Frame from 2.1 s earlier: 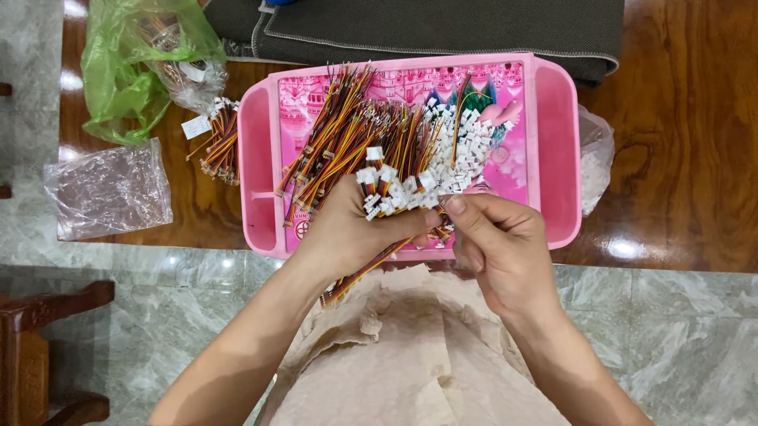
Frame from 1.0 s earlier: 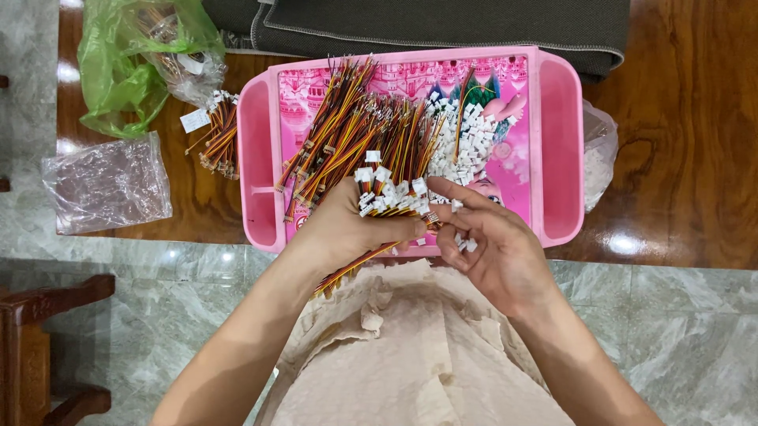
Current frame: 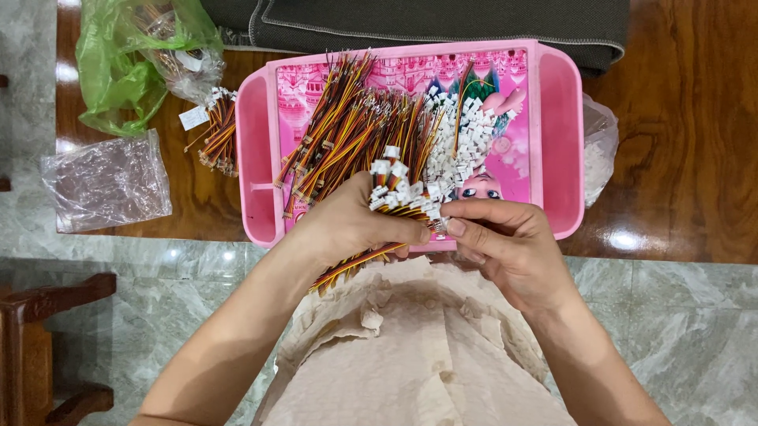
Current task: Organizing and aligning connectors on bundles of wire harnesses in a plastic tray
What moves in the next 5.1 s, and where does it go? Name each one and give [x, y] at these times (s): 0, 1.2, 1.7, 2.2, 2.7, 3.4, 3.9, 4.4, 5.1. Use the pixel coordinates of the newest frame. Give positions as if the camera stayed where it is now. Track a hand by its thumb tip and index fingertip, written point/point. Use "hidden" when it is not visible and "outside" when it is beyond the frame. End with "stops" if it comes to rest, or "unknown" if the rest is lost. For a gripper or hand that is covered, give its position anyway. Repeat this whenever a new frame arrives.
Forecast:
bundle of wire harnesses with white connectors: [396, 201] [403, 201] [400, 198] [403, 195] [394, 201] [403, 212] [283, 155] [320, 191] [353, 196]
left hand: [436, 240]/[421, 232] [422, 237]/[413, 231] [429, 224]/[412, 229] [415, 220]/[404, 226] [410, 226]/[394, 226] [410, 235]/[414, 223] [314, 146]/[317, 166] [356, 201]/[346, 214] [404, 194]/[388, 197]
right hand: [452, 228]/[445, 208] [451, 235]/[444, 219] [439, 217]/[441, 203] [435, 216]/[434, 206] [437, 229]/[431, 214] [435, 227]/[434, 215] [394, 202]/[395, 202] [367, 214]/[371, 219] [407, 206]/[410, 211]

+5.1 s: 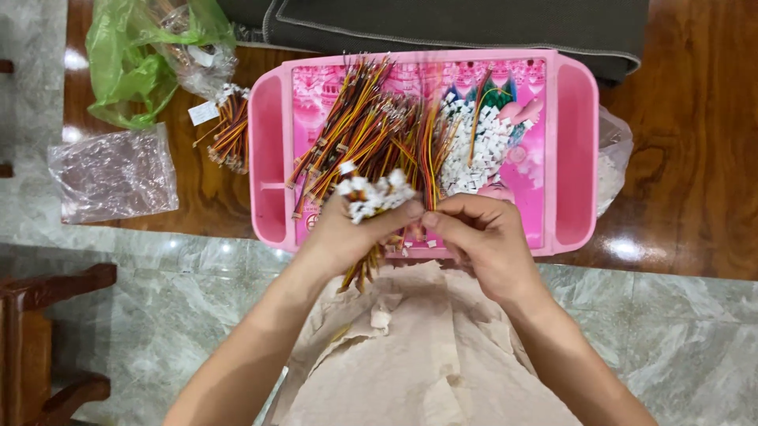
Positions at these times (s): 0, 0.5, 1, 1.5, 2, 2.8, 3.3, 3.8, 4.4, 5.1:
bundle of wire harnesses with white connectors: [371, 204] [358, 172] [408, 206] [401, 197] [400, 196] [417, 216] [408, 204] [412, 207] stops
single red, yellow and brown wire harness: [428, 166] [414, 202] [415, 262] [403, 250] [390, 246] [399, 265] [386, 255] [385, 259] [377, 256] hidden
left hand: [423, 204]/[405, 206] [416, 168]/[397, 165] [462, 228]/[453, 222] [460, 213]/[455, 219] [451, 216]/[442, 228] [465, 248]/[458, 250] [456, 245]/[442, 245] [454, 253]/[438, 254] [443, 257]/[429, 255] [429, 245]/[416, 247]
right hand: [426, 216]/[428, 221] [415, 260]/[418, 264] [483, 199]/[465, 196] [461, 193]/[455, 192] [468, 211]/[452, 191] [463, 233]/[454, 213] [466, 231]/[454, 212] [468, 236]/[457, 218] [464, 236]/[454, 221] [455, 232]/[452, 218]

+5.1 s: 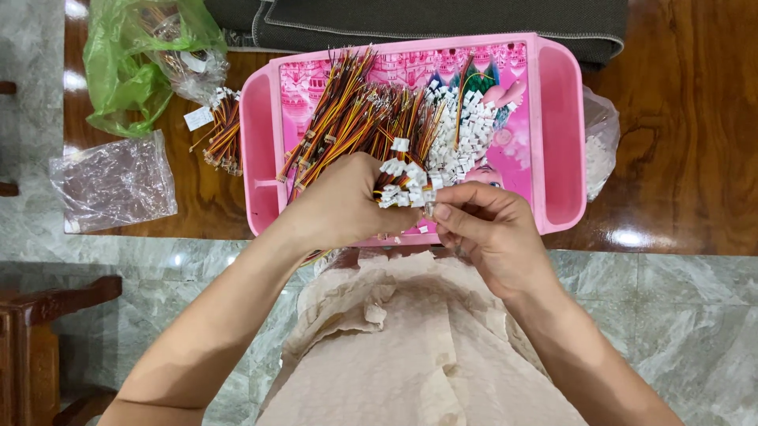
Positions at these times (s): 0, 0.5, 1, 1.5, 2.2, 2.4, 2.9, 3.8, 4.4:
bundle of wire harnesses with white connectors: [397, 186] [392, 180] [389, 177] [392, 185] [397, 185] [398, 183] [396, 192] [390, 191] [363, 179]
left hand: [410, 222]/[397, 225] [396, 207]/[385, 219] [404, 199]/[398, 210] [404, 213]/[396, 206] [400, 208]/[397, 205] [400, 205]/[402, 200] [395, 215]/[385, 201] [402, 221]/[402, 191] [393, 192]/[395, 181]
right hand: [437, 211]/[434, 198] [427, 206]/[426, 193] [424, 199]/[422, 187] [431, 197]/[426, 186] [426, 200]/[423, 190] [423, 199]/[421, 189] [432, 188]/[432, 174] [424, 198]/[419, 187] [451, 161]/[446, 161]

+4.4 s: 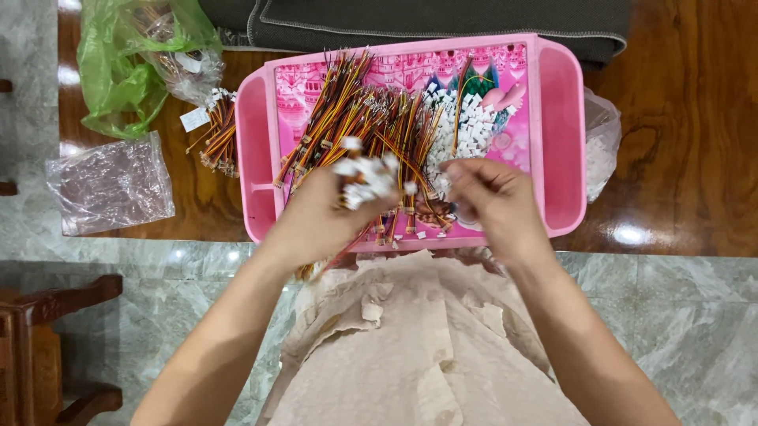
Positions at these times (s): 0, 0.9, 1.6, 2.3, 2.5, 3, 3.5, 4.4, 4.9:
bundle of wire harnesses with white connectors: [359, 189] [339, 169] [365, 163] [377, 162] [380, 163] [381, 173] [376, 172] [384, 167] [379, 165]
single red, yellow and brown wire harness: hidden [401, 143] [403, 104] [396, 219] [390, 224] [382, 233] [376, 227] [397, 224] [373, 224]
left hand: [388, 203]/[391, 190] [370, 155]/[379, 146] [425, 164]/[416, 156] [428, 180]/[424, 163] [426, 190]/[424, 174] [426, 205]/[421, 204] [424, 193]/[418, 182] [437, 175]/[427, 177] [420, 194]/[413, 185]
right hand: [448, 169]/[444, 168] [436, 165]/[440, 170] [431, 178]/[420, 192] [456, 155]/[445, 143] [444, 158]/[436, 152] [442, 168]/[432, 162] [448, 162]/[430, 167] [447, 177]/[433, 151] [447, 179]/[438, 167]

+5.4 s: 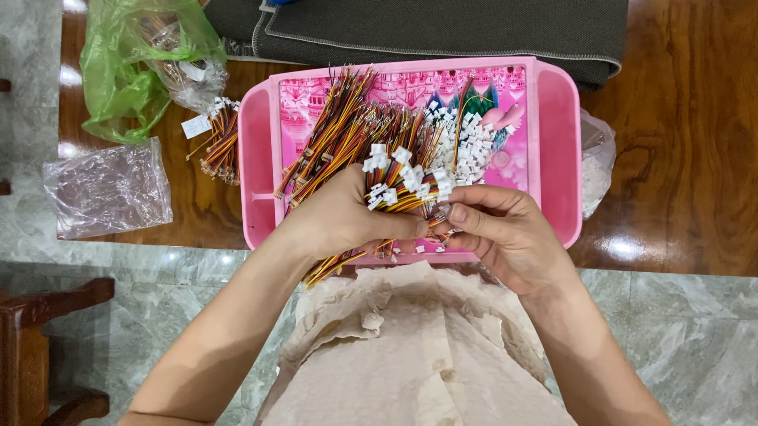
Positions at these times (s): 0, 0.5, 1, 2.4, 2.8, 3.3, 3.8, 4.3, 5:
bundle of wire harnesses with white connectors: [396, 192] [400, 195] [404, 192] [400, 204] [397, 208] [393, 210] [390, 214] [283, 183] [347, 218]
left hand: [426, 228]/[422, 217] [416, 233]/[407, 230] [417, 229]/[403, 224] [409, 242]/[391, 245] [410, 235]/[395, 240] [402, 238]/[402, 237] [391, 243]/[385, 248] [328, 192]/[326, 198] [399, 221]/[387, 219]
right hand: [456, 210]/[446, 195] [451, 222]/[444, 208] [443, 226]/[439, 210] [429, 233]/[429, 222] [419, 239]/[418, 230] [421, 232]/[420, 223] [413, 241]/[410, 232] [398, 232]/[401, 234] [392, 247]/[394, 248]

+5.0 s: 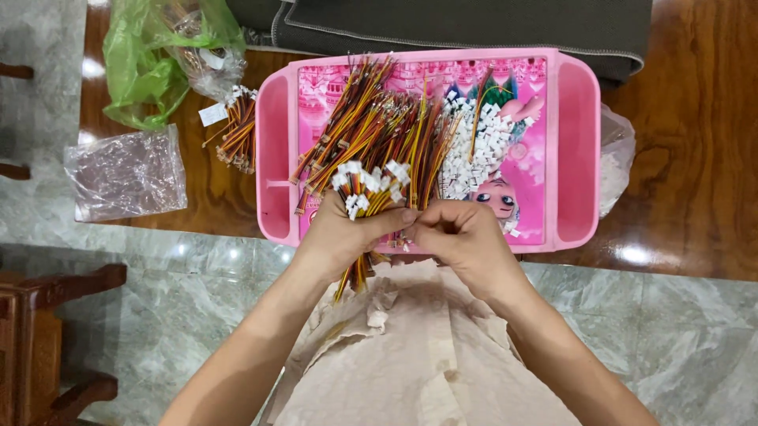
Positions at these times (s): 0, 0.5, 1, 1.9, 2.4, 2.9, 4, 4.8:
bundle of wire harnesses with white connectors: [367, 201] [368, 154] [404, 185] [404, 179] [411, 189] [414, 198] [429, 204] [440, 216]
single red, yellow and brown wire harness: [418, 160] [405, 212] [407, 241] [402, 237] [405, 246] [404, 255] [388, 261] hidden
left hand: [420, 206]/[407, 203] [426, 159]/[414, 157] [456, 209]/[450, 192] [451, 210]/[440, 199] [450, 230]/[442, 220] [458, 238]/[445, 235] [447, 260]/[437, 250] [451, 257]/[428, 257]
right hand: [410, 234]/[412, 234] [404, 287]/[397, 292] [471, 191]/[463, 189] [476, 191]/[468, 184] [475, 209]/[466, 194] [469, 223]/[465, 207] [472, 239]/[465, 223] [464, 242]/[462, 230]

